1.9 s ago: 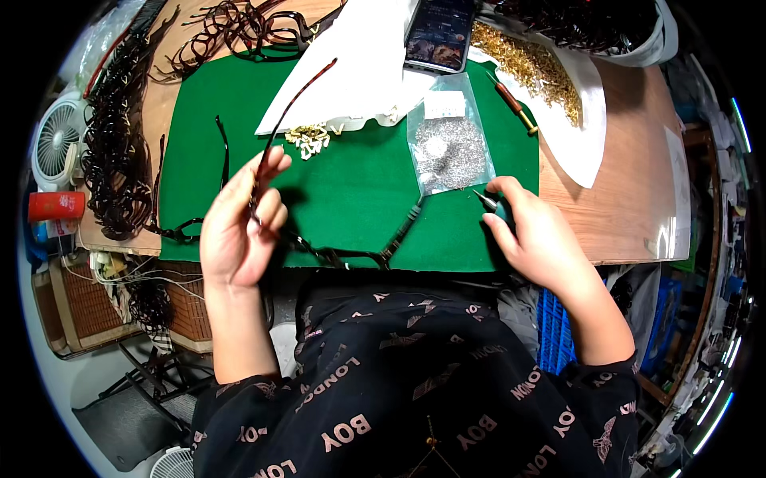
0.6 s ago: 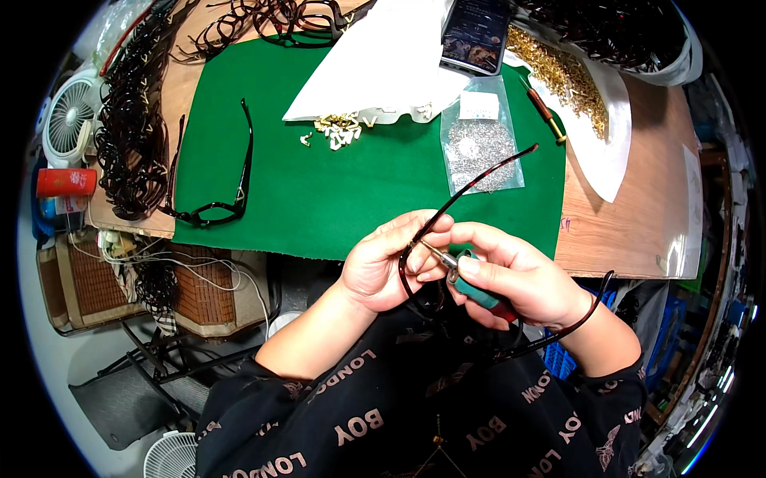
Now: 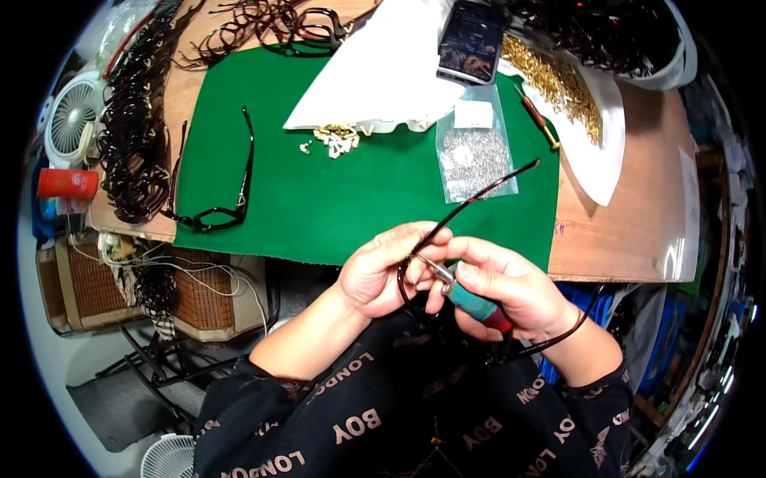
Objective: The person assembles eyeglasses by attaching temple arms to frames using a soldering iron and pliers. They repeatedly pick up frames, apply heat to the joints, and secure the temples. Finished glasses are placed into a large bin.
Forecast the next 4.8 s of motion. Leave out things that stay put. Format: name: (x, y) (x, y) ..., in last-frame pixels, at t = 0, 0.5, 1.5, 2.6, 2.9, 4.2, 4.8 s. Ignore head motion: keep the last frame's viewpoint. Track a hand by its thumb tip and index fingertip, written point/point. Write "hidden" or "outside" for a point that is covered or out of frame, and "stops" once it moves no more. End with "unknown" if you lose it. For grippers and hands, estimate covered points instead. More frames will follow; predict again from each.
teal and red electric screwdriver: (475, 304) (510, 242) (519, 241) (498, 239) hidden (474, 307) (486, 240)
dark tortoiseshell eyeglass frame: (456, 332) (201, 294) (220, 206) stops
dark tortoiseshell eyeglass frame: hidden hidden (307, 33) (362, 313) (437, 338) (448, 336) (377, 258)
left hand: (406, 232)/(446, 235) (238, 297)/(221, 269) (237, 17)/outside (204, 275)/(242, 209) (375, 235)/(411, 243) (414, 236)/(453, 236) (301, 168)/(333, 153)
right hand: (464, 266)/(428, 258) (505, 208)/(483, 197) (506, 245)/(497, 223) (497, 247)/(488, 213) (499, 246)/(486, 212) (454, 274)/(425, 264) (488, 242)/(480, 214)

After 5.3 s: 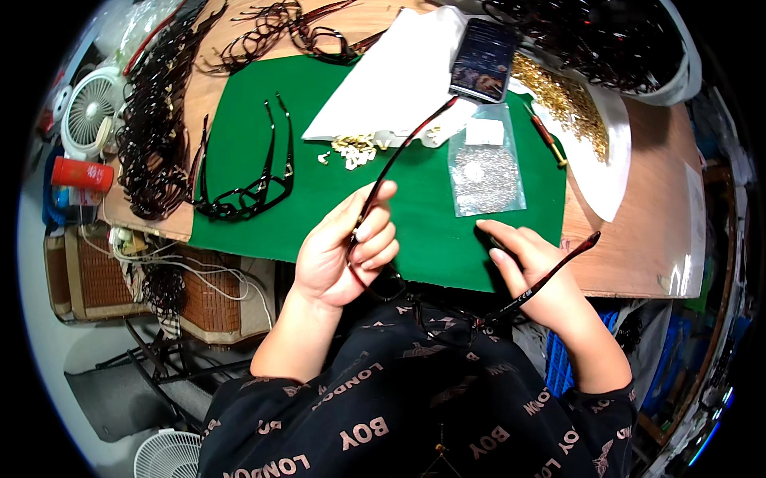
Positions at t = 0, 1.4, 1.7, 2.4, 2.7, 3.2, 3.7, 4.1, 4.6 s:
teal and red electric screwdriver: (498, 246) (464, 320) (470, 329) (519, 245) (521, 244) (510, 253) (519, 248) (507, 246) (490, 267)
dark tortoiseshell eyeglass frame: (421, 308) (454, 354) (455, 356) (239, 301) (238, 261) (238, 234) (239, 208) stops
dark tortoiseshell eyeglass frame: hidden hidden hidden (232, 66) (232, 66) (289, 39) (275, 260) (256, 293) (396, 321)
left hand: (353, 194)/(393, 181) (401, 242)/(443, 246) (409, 243)/(448, 249) (283, 310)/(245, 264) (279, 255)/(261, 225) (279, 33)/(283, 27) (138, 135)/(145, 76) (166, 338)/(152, 272) (273, 321)/(304, 290)
right hand: (500, 252)/(489, 224) (454, 294)/(423, 277) (458, 293)/(428, 280) (519, 214)/(496, 205) (521, 215)/(500, 205) (509, 228)/(488, 213) (513, 257)/(517, 227) (501, 253)/(508, 232) (490, 268)/(480, 235)

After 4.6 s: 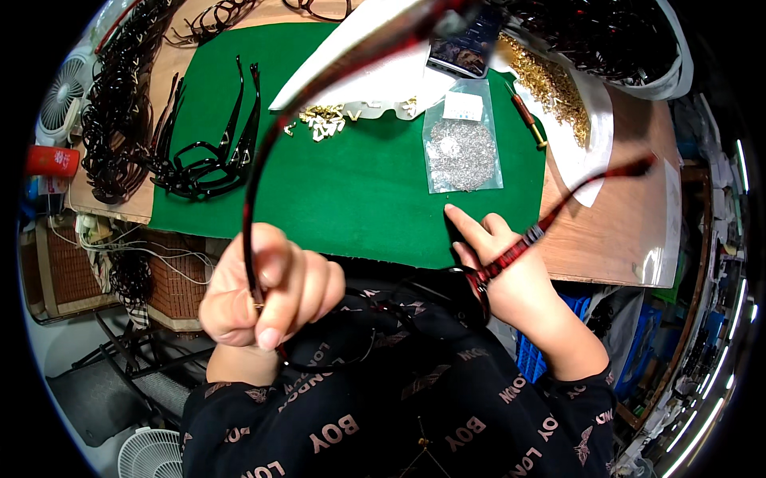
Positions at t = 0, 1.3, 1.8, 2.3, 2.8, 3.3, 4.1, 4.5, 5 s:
teal and red electric screwdriver: (466, 247) (439, 292) (478, 229) (467, 240) (438, 287) (435, 293) (496, 229) (492, 236) (501, 207)
dark tortoiseshell eyeglass frame: (377, 311) (412, 325) (335, 248) (314, 209) (408, 331) (413, 333) (190, 256) (197, 220) (209, 179)
dark tortoiseshell eyeglass frame: (318, 8) (318, 8) (318, 8) (318, 8) (318, 8) (318, 8) (318, 8) (318, 8) outside
left hand: (232, 310)/(266, 273) (368, 224)/(406, 226) (255, 150)/(295, 141) (392, 262)/(391, 233) (346, 208)/(395, 207) (358, 217)/(406, 221) (250, 249)/(242, 208) (296, 14)/(295, 3) unknown
right hand: (465, 249)/(455, 214) (423, 250)/(390, 252) (469, 232)/(462, 202) (468, 230)/(459, 203) (426, 249)/(386, 236) (425, 247)/(384, 242) (501, 201)/(474, 186) (496, 212)/(472, 192) (498, 215)/(511, 197)

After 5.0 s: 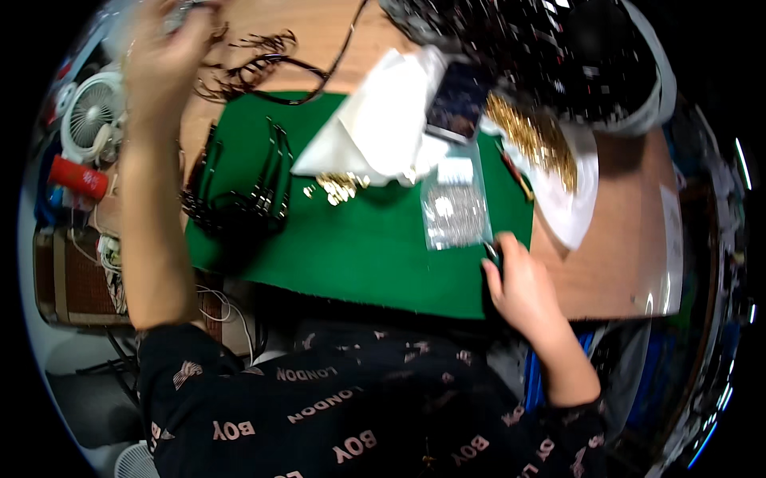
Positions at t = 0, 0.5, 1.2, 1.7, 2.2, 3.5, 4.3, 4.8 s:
teal and red electric screwdriver: (493, 256) (480, 272) (472, 284) (456, 327) (437, 333) (478, 274) (475, 281) (435, 326)
dark tortoiseshell eyeglass frame: (263, 74) (279, 336) (392, 342) (421, 355) (417, 359) (385, 288) (411, 348) (421, 363)
left hand: (196, 13)/outside (212, 262)/(191, 254) (271, 303)/(315, 255) (379, 256)/(403, 220) (383, 267)/(401, 225) (388, 265)/(381, 220) (359, 273)/(390, 272) (378, 265)/(416, 263)
right hand: (490, 264)/(502, 246) (475, 278)/(484, 261) (471, 282)/(466, 257) (447, 302)/(422, 287) (424, 299)/(400, 292) (476, 274)/(474, 251) (480, 273)/(476, 250) (427, 291)/(397, 288)

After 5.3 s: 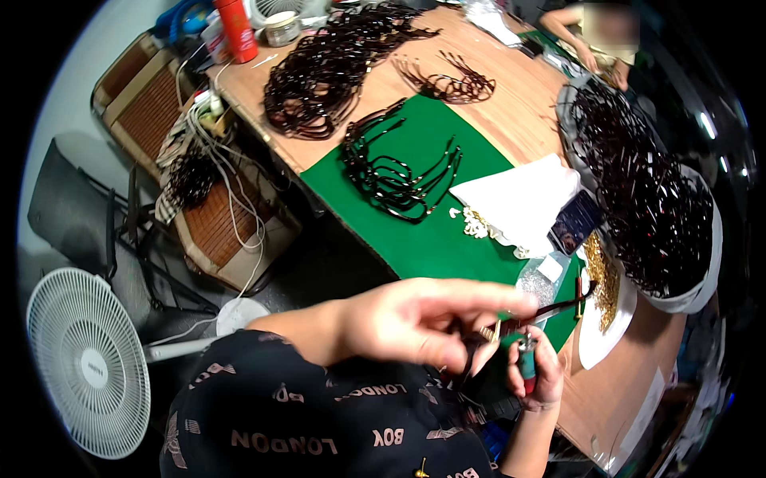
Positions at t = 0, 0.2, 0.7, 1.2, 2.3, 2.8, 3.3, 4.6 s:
teal and red electric screwdriver: (527, 364) (530, 360) (536, 365) (530, 366) (525, 357) (519, 346) (519, 343) (528, 336)
dark tortoiseshell eyeglass frame: (479, 347) (366, 260) hidden hidden hidden hidden hidden hidden
stack of dark eyeglass frames: (393, 177) (393, 177) (382, 161) (502, 161) (516, 169) stops
dark tortoiseshell eyeglass frame: hidden hidden hidden hidden (434, 131) (291, 233) (479, 342) (435, 279)
left hand: (478, 336)/(518, 309) (410, 287)/(432, 257) (413, 216)/(429, 205) (494, 168)/(512, 166) (371, 89)/(391, 96) (271, 142)/(291, 125) (434, 255)/(483, 257) (410, 201)/(422, 195)
right hand: (539, 348)/(513, 333) (549, 339)/(530, 327) (554, 344)/(539, 331) (547, 349)/(532, 336) (522, 357)/(529, 343) (514, 347)/(524, 327) (517, 348)/(522, 327) (522, 340)/(533, 333)

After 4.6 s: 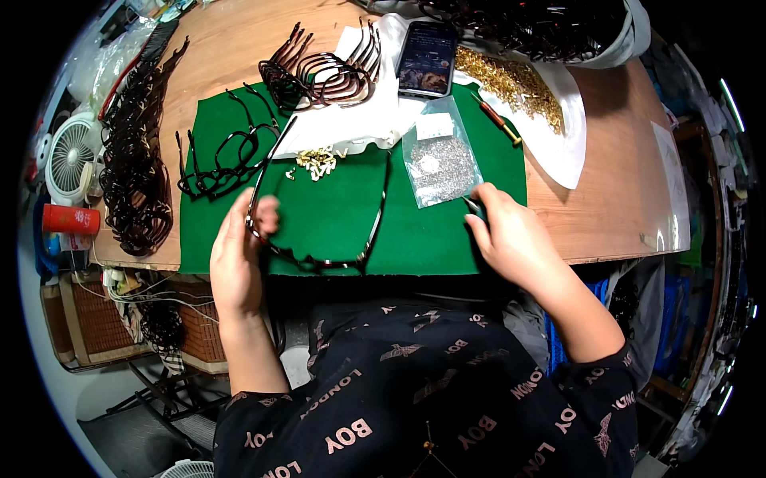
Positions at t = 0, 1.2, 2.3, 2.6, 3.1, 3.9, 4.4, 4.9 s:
teal and red electric screwdriver: (478, 212) hidden (454, 289) (458, 289) (495, 242) (487, 235) (468, 230) (463, 223)
dark tortoiseshell eyeglass frame: (311, 261) (348, 295) (440, 316) (447, 318) (182, 136) (207, 115) stops
dark tortoiseshell eyeglass frame: (218, 179) (218, 179) (218, 179) (218, 179) (218, 184) (219, 191) (183, 310) (269, 313)
left hand: (241, 214)/(253, 192) (256, 282)/(261, 242) (388, 227)/(423, 224) (398, 226)/(430, 227) (260, 146)/(258, 125) (203, 208)/(200, 198) (134, 295)/(120, 255) (173, 344)/(160, 285)
right hand: (474, 221)/(482, 204) (446, 252)/(441, 227) (438, 254)/(411, 255) (446, 253)/(416, 254) (490, 214)/(467, 211) (492, 233)/(474, 215) (464, 234)/(469, 213) (460, 233)/(463, 209)

